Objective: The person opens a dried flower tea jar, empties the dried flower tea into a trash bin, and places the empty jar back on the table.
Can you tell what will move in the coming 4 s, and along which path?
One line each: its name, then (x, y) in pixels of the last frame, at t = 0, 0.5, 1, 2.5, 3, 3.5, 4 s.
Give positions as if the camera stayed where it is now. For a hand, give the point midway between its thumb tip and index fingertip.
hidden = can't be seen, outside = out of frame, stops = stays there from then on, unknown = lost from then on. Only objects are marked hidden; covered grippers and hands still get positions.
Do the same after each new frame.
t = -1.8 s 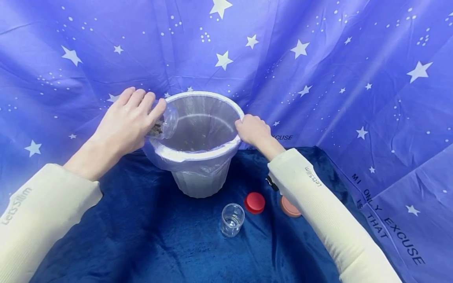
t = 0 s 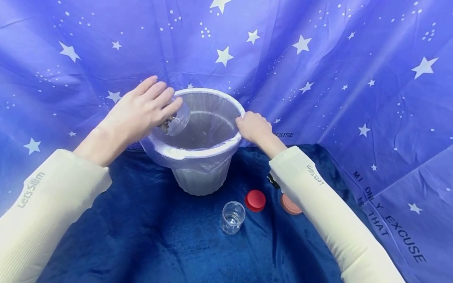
dried flower tea: (166, 123) (177, 133) (157, 124) (159, 125) hidden hidden hidden
left hand: (172, 104) (168, 109) (162, 108) (166, 105) (170, 105) (175, 109) (183, 116)

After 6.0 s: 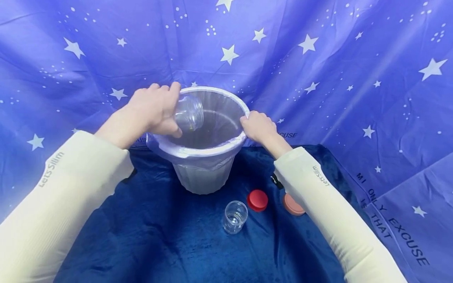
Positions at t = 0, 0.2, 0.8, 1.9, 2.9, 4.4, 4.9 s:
large clear plastic jar: (180, 111) (174, 103) (171, 103) (184, 124) (191, 114) (173, 118) (169, 118)
left hand: (183, 114) (180, 105) (173, 104) (198, 121) (204, 118) (179, 112) (174, 114)

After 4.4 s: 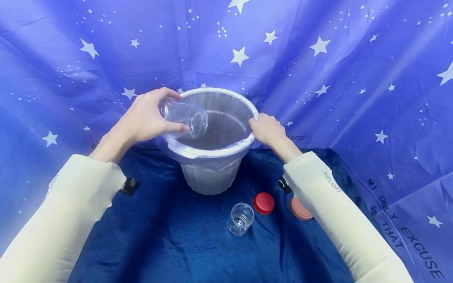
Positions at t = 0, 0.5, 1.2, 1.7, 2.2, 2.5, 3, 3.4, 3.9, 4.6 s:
large clear plastic jar: (183, 118) (179, 118) (169, 116) (153, 112) (139, 131) (140, 148) (148, 172) (159, 186) (174, 197) (183, 212)
left hand: (189, 112) (184, 114) (172, 114) (156, 111) (146, 132) (146, 149) (155, 175) (166, 186) (182, 197) (190, 212)

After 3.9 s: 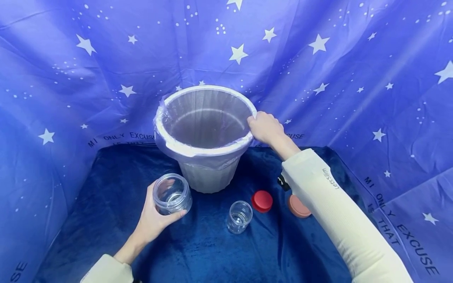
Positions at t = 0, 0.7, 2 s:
large clear plastic jar: (172, 196) (182, 210) hidden
left hand: (180, 196) (188, 210) unknown

